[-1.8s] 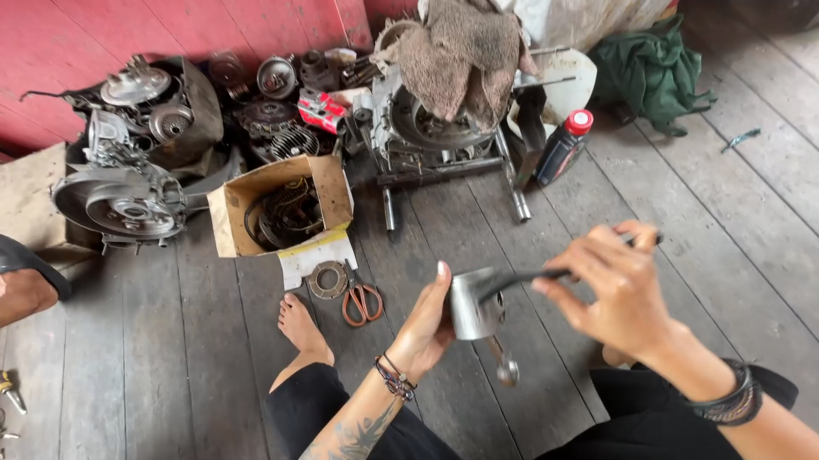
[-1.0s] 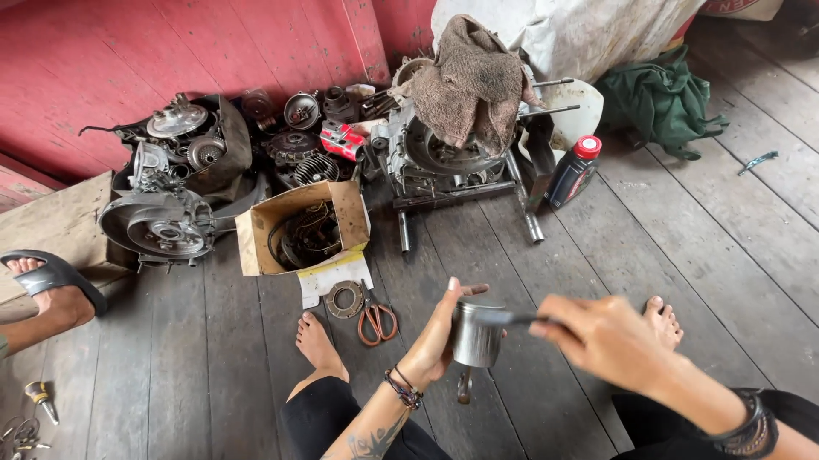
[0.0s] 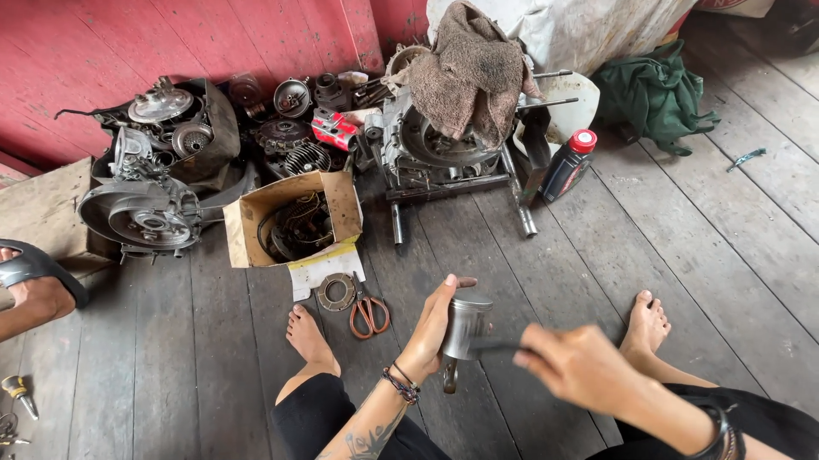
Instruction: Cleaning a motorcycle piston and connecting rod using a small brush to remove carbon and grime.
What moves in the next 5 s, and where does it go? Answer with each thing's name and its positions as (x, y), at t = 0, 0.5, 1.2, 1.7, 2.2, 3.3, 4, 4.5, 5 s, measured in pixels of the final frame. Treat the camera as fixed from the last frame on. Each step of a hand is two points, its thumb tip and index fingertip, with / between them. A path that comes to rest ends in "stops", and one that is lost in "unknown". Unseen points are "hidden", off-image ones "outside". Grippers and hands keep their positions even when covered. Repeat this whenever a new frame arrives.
metal piston with connecting rod: (465, 328) (465, 326) (456, 329) (458, 333) (456, 335) (463, 333) (461, 325) (473, 306) (459, 288)
small black brush: (535, 348) (524, 357) (522, 371) (533, 341) (524, 341) (518, 371) (532, 359) (533, 340) (523, 332)
left hand: (451, 278)/(479, 282) (449, 281)/(473, 279) (436, 281)/(465, 278) (439, 278)/(473, 288) (441, 280)/(472, 289) (451, 283)/(478, 286) (437, 276)/(472, 277) (471, 296)/(467, 282) (464, 283)/(444, 259)
right hand: (522, 355)/(534, 353) (514, 361)/(527, 355) (510, 370)/(527, 369) (520, 347)/(515, 339) (516, 345)/(513, 335) (510, 376)/(527, 372) (523, 360)/(535, 352) (526, 343)/(536, 336) (519, 328)/(534, 354)

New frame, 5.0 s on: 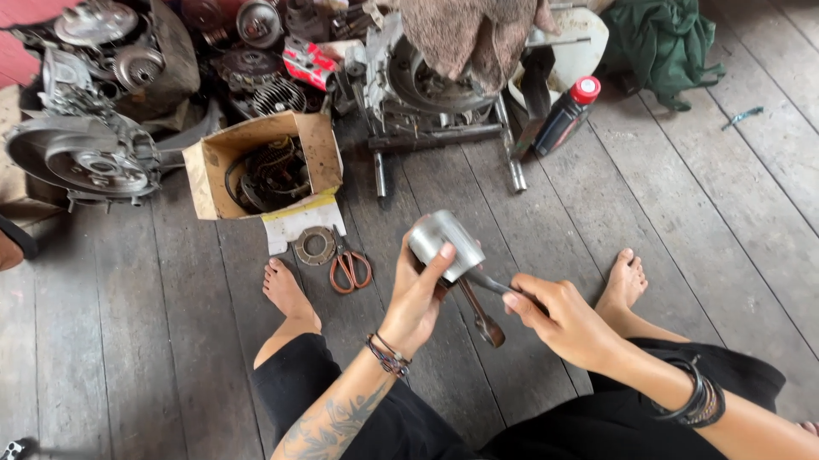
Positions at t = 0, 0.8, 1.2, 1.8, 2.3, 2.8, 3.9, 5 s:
metal piston with connecting rod: (448, 248) (424, 246) (441, 250) (440, 252) (442, 255) (439, 253) (467, 271) (462, 267)
small black brush: (514, 295) (512, 294) (507, 288) (525, 277) (526, 293) (531, 290) (544, 261) (537, 282)
left hand: (456, 244)/(433, 216) (400, 220)/(428, 236) (423, 230)/(435, 239) (430, 232)/(432, 244) (441, 242)/(431, 238) (451, 249)/(434, 224) (448, 234)/(473, 254) (450, 237)/(463, 253)
right hand: (511, 291)/(524, 318) (516, 294)/(500, 309) (513, 289)/(492, 281) (533, 281)/(529, 273) (537, 297)/(532, 294) (529, 295)/(533, 291) (535, 272)/(543, 264) (536, 287)/(538, 279)

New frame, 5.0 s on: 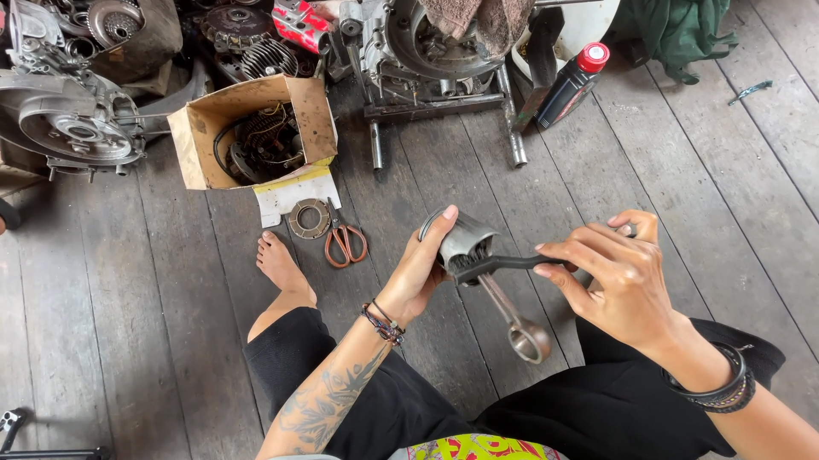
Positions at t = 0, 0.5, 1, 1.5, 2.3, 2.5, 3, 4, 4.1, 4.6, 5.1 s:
metal piston with connecting rod: (462, 245) (467, 260) (463, 284) (445, 268) (462, 260) (472, 264) (516, 264) (539, 264) (537, 272) stops
small black brush: (540, 261) (559, 281) (554, 323) (529, 331) (533, 331) (548, 337) (573, 340) (590, 374) (591, 380) (586, 385) (593, 383)
left hand: (450, 214)/(463, 231) (466, 237)/(471, 236) (464, 269)/(460, 254) (424, 258)/(432, 241) (434, 238)/(460, 243) (445, 237)/(463, 245) (503, 244)/(507, 253) (528, 271)/(536, 238) (526, 282)/(535, 244) (524, 291)/(534, 249) (521, 287)/(530, 243)
right hand: (538, 266)/(541, 258) (561, 286)/(561, 278) (569, 328)/(567, 314) (535, 341)/(533, 325) (539, 348)/(539, 320) (555, 353)/(554, 329) (577, 357)/(580, 330) (601, 386)/(598, 381) (600, 390)/(597, 386) (593, 394)/(582, 387) (597, 392)/(593, 390)

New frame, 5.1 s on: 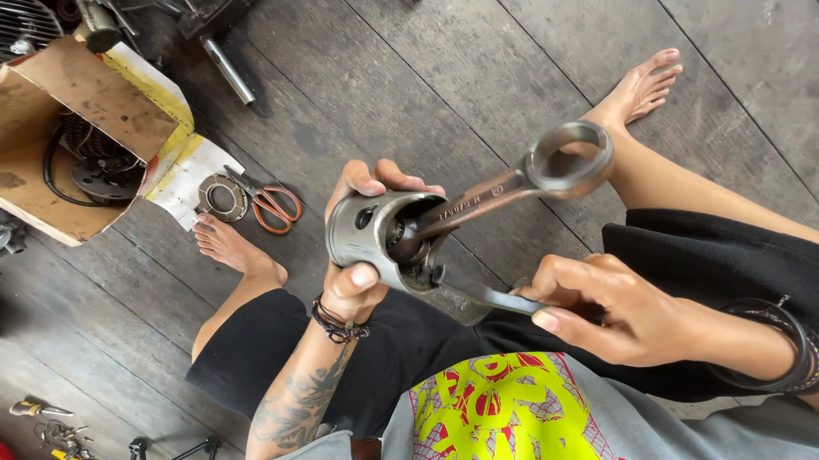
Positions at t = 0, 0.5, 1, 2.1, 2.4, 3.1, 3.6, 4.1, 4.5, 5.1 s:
metal piston with connecting rod: (388, 238) (297, 254) (273, 252) (221, 266) (231, 268) (261, 210) (273, 212) (274, 204) (278, 208) (303, 240)
small black brush: (537, 308) (457, 276) (431, 245) (406, 209) (393, 191) (365, 190) (357, 173) (378, 126) (391, 106) (383, 166)
left hand: (372, 276)/(378, 191) (273, 298)/(271, 205) (275, 282)/(246, 206) (253, 297)/(188, 237) (269, 289)/(193, 247) (240, 223)/(252, 204) (241, 226)/(265, 203) (251, 214)/(264, 194) (249, 225)/(267, 196) (290, 275)/(293, 175)
right hand: (542, 319)/(540, 316) (471, 292)/(456, 276) (445, 261)/(426, 248) (413, 220)/(406, 212) (405, 203)/(397, 199) (374, 200)/(368, 197) (360, 180)/(350, 176) (377, 137)/(370, 124) (382, 112)/(381, 102) (382, 172)/(376, 155)

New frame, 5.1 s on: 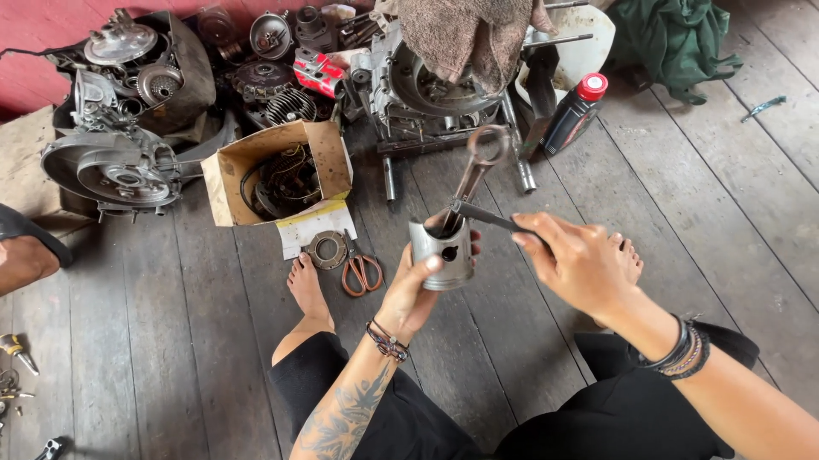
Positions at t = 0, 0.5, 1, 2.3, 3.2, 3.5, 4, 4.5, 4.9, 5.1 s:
metal piston with connecting rod: (443, 249) (455, 284) (473, 300) (450, 300) (448, 280) (430, 270) (429, 264) (429, 265) (434, 268) (436, 269)
small black brush: (520, 229) (548, 215) (574, 215) (571, 220) (600, 210) (537, 255) (536, 226) (518, 242) (527, 241) (537, 234)
left hand: (434, 260)/(451, 214) (464, 294)/(463, 201) (481, 311)/(496, 255) (466, 290)/(470, 263) (475, 291)/(468, 258) (462, 270)/(443, 239) (460, 266)/(441, 227) (457, 264)/(437, 222) (461, 268)/(443, 224) (463, 269)/(446, 226)
right hand: (520, 230)/(516, 222) (547, 213)/(537, 211) (532, 218)/(550, 220) (526, 220)/(545, 221) (561, 206)/(581, 208) (517, 254)/(526, 249) (541, 233)/(527, 220) (526, 254)/(507, 239) (533, 252)/(517, 235) (543, 243)/(527, 230)

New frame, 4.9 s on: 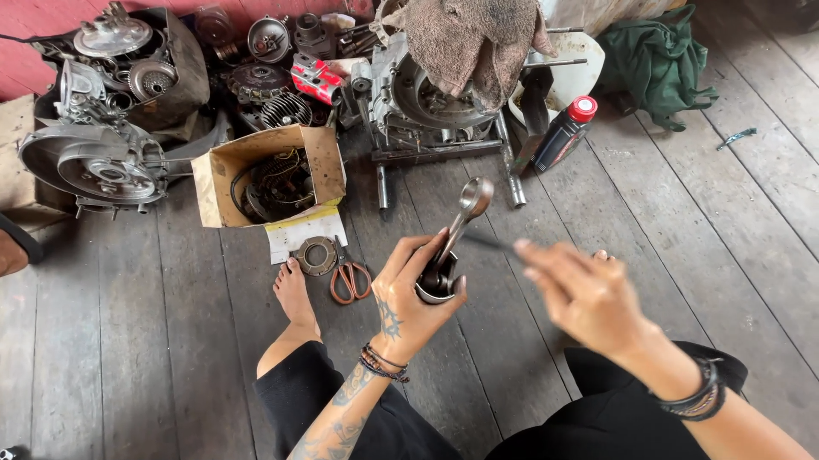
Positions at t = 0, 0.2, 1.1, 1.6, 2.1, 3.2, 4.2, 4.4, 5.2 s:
metal piston with connecting rod: (436, 276) (438, 277) (444, 281) (447, 286) (456, 296) (453, 295) (458, 306) (460, 301) (440, 315)
small black brush: (527, 253) (538, 247) (619, 203) (613, 223) (626, 234) (599, 249) (593, 238) (568, 232) (548, 259)
left hand: (462, 277)/(448, 233) (465, 278)/(450, 235) (458, 276)/(458, 236) (461, 280)/(465, 242) (469, 290)/(478, 256) (466, 291)/(474, 255) (478, 309)/(488, 268) (488, 306)/(486, 272) (439, 262)/(462, 274)
right hand: (532, 263)/(518, 247) (543, 255)/(528, 242) (604, 206)/(596, 194) (570, 227)/(574, 223) (595, 240)/(593, 233) (564, 254)/(566, 251) (588, 241)/(575, 237) (571, 224)/(557, 242) (541, 259)/(526, 242)

